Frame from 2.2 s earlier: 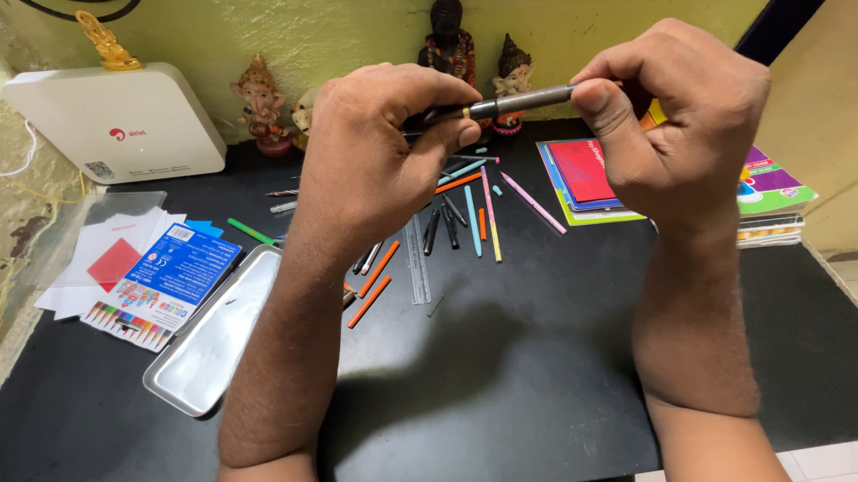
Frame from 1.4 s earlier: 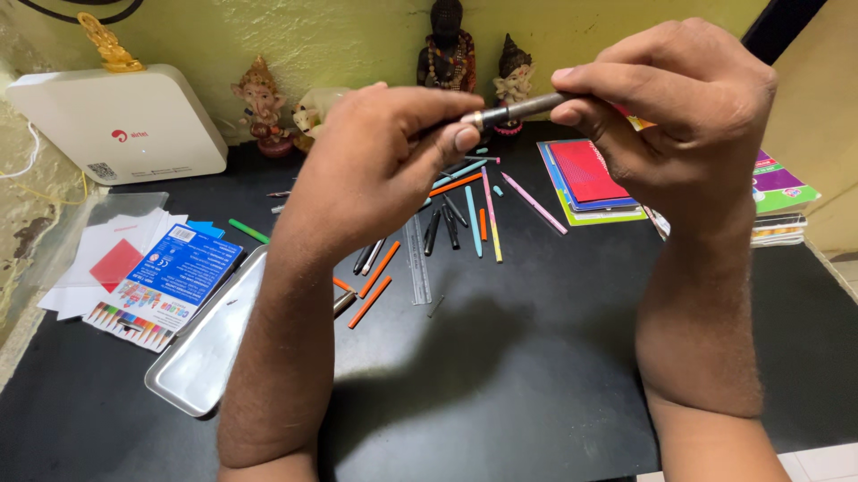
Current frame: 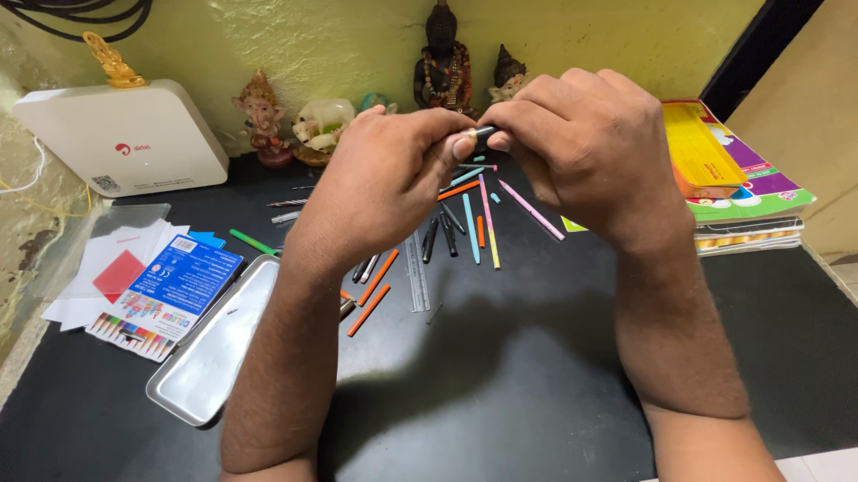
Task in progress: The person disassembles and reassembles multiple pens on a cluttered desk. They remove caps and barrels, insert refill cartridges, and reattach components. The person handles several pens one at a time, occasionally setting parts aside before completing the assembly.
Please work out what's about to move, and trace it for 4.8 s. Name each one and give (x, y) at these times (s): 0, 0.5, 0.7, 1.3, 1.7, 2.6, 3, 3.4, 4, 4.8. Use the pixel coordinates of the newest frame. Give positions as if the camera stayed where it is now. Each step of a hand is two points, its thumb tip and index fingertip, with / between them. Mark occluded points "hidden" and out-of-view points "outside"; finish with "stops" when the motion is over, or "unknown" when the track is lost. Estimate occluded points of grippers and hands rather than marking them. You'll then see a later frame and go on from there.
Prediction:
dark brown pen with gold trim: (485, 133) (487, 127) (486, 127) (488, 129) (487, 120) (473, 161) (495, 139) (521, 112) (542, 107) (528, 115)
left hand: (470, 142)/(467, 142) (480, 134)/(472, 122) (475, 142)/(471, 124) (474, 135)/(470, 129) (465, 130)/(455, 128) (469, 178)/(458, 162) (451, 165)/(463, 86) (447, 169)/(433, 36) (240, 20)/outside (477, 133)/(464, 118)
right hand: (491, 137)/(496, 117) (495, 129)/(503, 120) (492, 126)/(503, 126) (494, 128)/(500, 120) (490, 128)/(506, 112) (477, 156)/(494, 156) (494, 145)/(509, 116) (522, 125)/(544, 101) (542, 116)/(569, 88) (534, 125)/(553, 98)

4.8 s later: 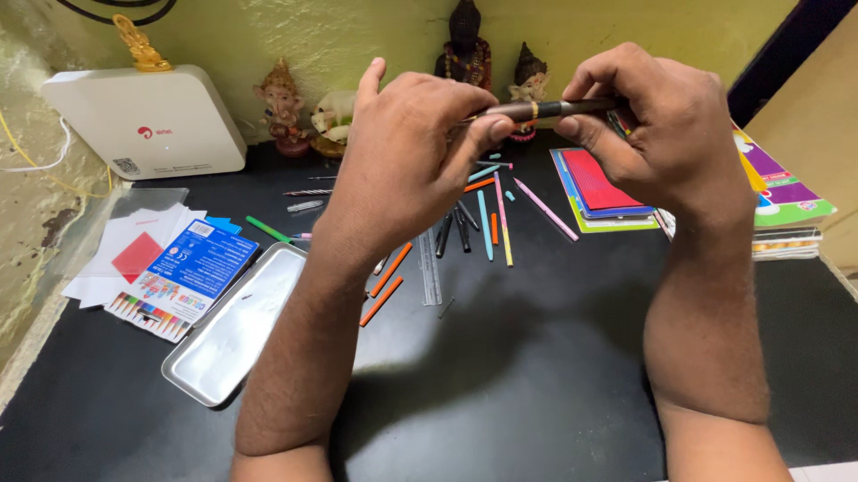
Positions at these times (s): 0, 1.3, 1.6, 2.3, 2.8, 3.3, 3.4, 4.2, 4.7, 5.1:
dark brown pen with gold trim: (556, 108) (531, 119) (518, 116) (511, 142) (536, 115) (522, 131) (524, 126) (523, 129) (523, 129) (526, 138)
left hand: (504, 125)/(491, 110) (497, 137)/(495, 117) (494, 134)/(489, 122) (500, 169)/(497, 163) (523, 163)/(536, 164) (525, 147)/(533, 163) (526, 148)/(532, 168) (523, 143)/(533, 165) (522, 137)/(540, 157) (517, 113)/(541, 143)
right hand: (561, 119)/(583, 93) (535, 124)/(561, 114) (530, 116)/(541, 107) (526, 130)/(524, 97) (555, 83)/(571, 70) (520, 116)/(528, 116) (520, 108)/(539, 123) (522, 112)/(524, 110) (521, 108)/(517, 114) (532, 99)/(519, 116)

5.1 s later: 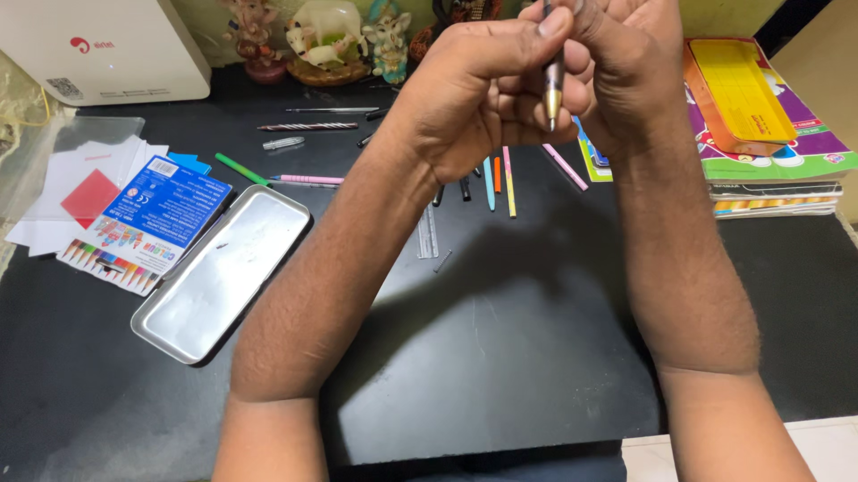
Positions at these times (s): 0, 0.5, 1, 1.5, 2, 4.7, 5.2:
dark brown pen with gold trim: (554, 54) (549, 52) (552, 52) (577, 38) (553, 26) hidden hidden
left hand: (550, 16)/(574, 60) (540, 10)/(570, 58) (542, 12)/(569, 62) outside/(607, 71) (553, 29)/(592, 71) unknown
right hand: (565, 1)/(544, 25) outside/(534, 37) outside/(537, 44) outside/(580, 18) outside/(558, 21) (498, 163)/(500, 148) (497, 146)/(494, 119)

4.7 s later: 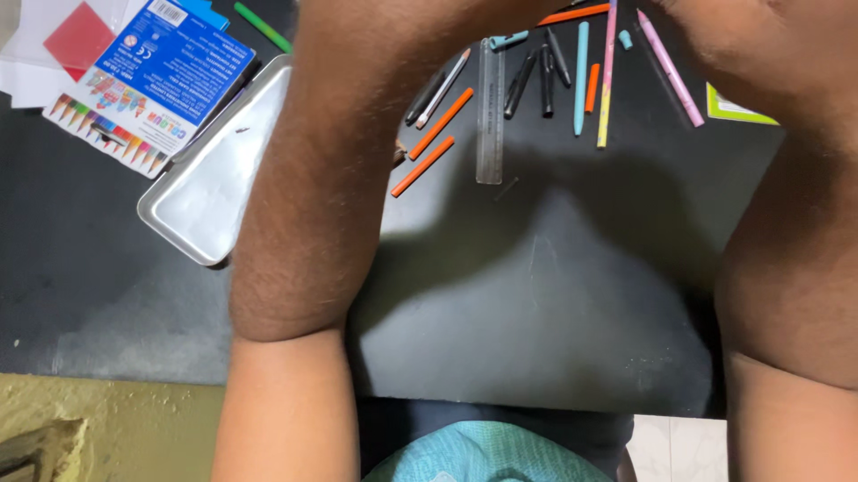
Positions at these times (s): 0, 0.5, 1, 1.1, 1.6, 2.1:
dark brown pen with gold trim: hidden hidden outside outside (546, 10) (543, 16)
right hand: (628, 75)/(637, 50) (663, 53)/(673, 3) (631, 19)/outside (607, 36)/outside (674, 33)/outside outside

